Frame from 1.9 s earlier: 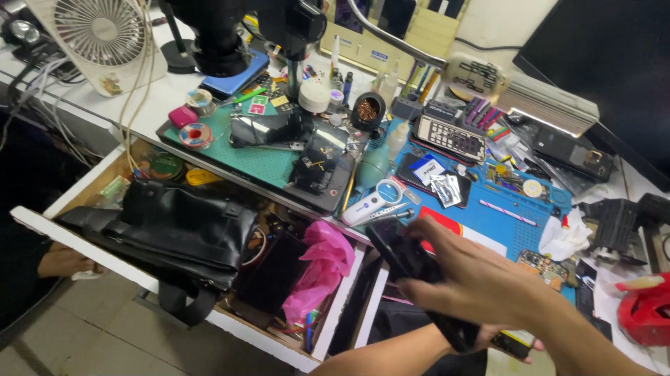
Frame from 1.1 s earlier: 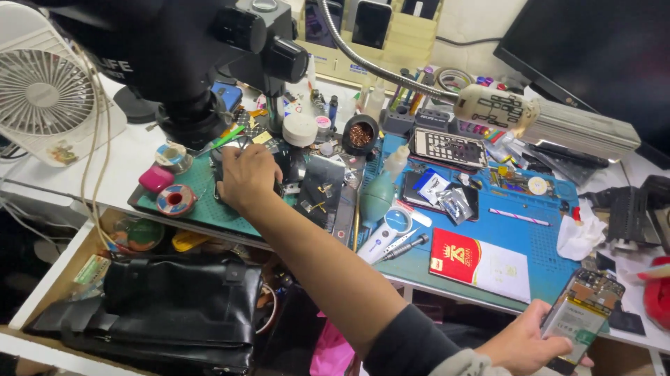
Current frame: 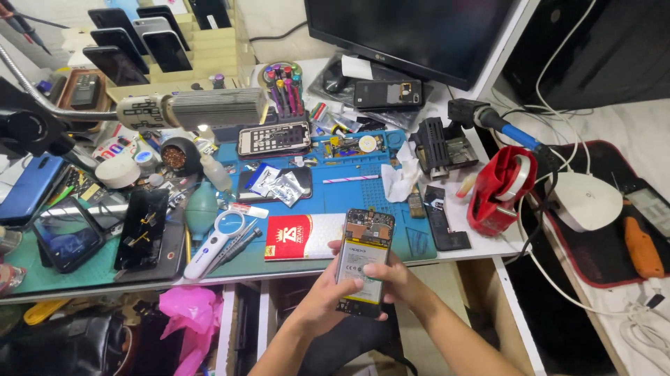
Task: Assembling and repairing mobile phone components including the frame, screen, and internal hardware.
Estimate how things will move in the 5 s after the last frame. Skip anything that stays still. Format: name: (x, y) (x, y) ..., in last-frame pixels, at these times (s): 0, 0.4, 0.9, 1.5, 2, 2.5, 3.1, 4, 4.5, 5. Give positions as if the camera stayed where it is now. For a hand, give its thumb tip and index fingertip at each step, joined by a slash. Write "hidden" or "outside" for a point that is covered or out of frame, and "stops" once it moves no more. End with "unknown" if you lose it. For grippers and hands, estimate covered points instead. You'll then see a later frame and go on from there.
opened phone with exposed battery: (363, 262) (382, 253) (392, 241) (406, 231) (371, 246) (337, 228) (340, 227) (327, 236) stops
crumpled white tissue: (401, 174) (401, 174) (401, 174) (401, 174) (401, 174) (401, 174) (401, 174) (401, 174) (401, 173) (342, 286)
red and white booklet: (309, 236) (309, 236) (309, 236) (333, 233) stops
left hand: (365, 282)/(371, 251) (344, 262)/(339, 262) (357, 280)/(342, 244) (331, 258)/(338, 226) (363, 286)/(344, 208) (330, 265)/(329, 192) (331, 260)/(333, 195) (390, 336)/(409, 333) (384, 334)/(402, 326) (344, 300)/(325, 268)
right hand: (368, 266)/(344, 239) (379, 251)/(352, 235) (392, 240)/(376, 221) (406, 221)/(395, 214) (367, 253)/(357, 239) (406, 241)/(404, 222) (407, 236)/(411, 217) (405, 243)/(411, 218) (389, 195)/(399, 176) (346, 276)/(343, 280)

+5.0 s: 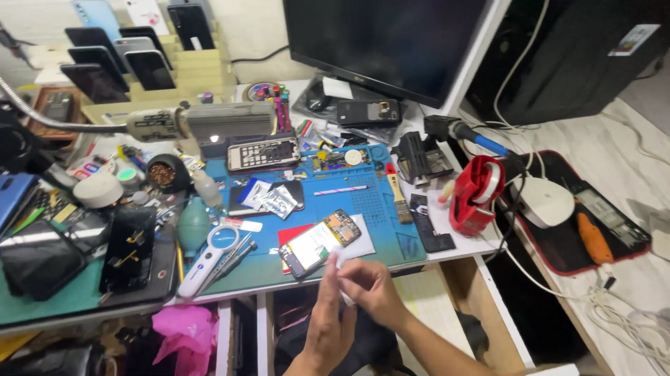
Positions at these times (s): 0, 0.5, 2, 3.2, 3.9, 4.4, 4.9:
crumpled white tissue: (343, 284) (397, 274) hidden (310, 321) (321, 284) (346, 329) (345, 314)
left hand: (345, 298)/(328, 267) (384, 267)/(392, 264) (376, 301)/(355, 255) (328, 334)/(311, 300) (311, 293)/(309, 285) (344, 323)/(347, 309) (343, 336)/(343, 333)
right hand: (347, 274)/(344, 278) (404, 257)/(383, 223) (343, 288)/(339, 289) (311, 329)/(309, 336) (336, 309)/(329, 271) (354, 320)/(341, 278) (351, 323)/(336, 277)

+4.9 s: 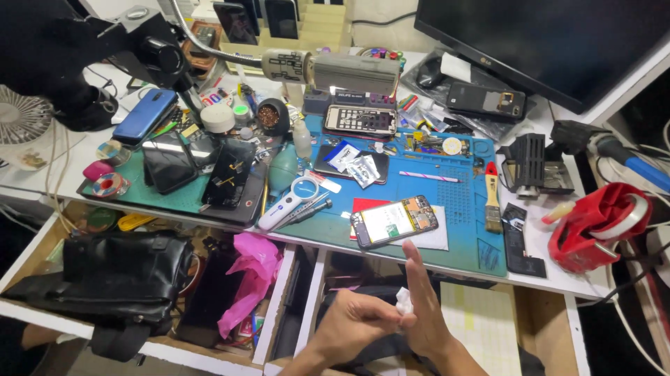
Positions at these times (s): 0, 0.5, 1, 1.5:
crumpled white tissue: (404, 302) (235, 191) (257, 203) (257, 203)
left hand: (397, 321)/(399, 319) (233, 188)/(229, 178) (363, 221)/(365, 188) (387, 246)/(405, 190)
right hand: (414, 313)/(412, 263) (435, 283)/(428, 234) (457, 259)/(424, 260) (445, 259)/(410, 267)

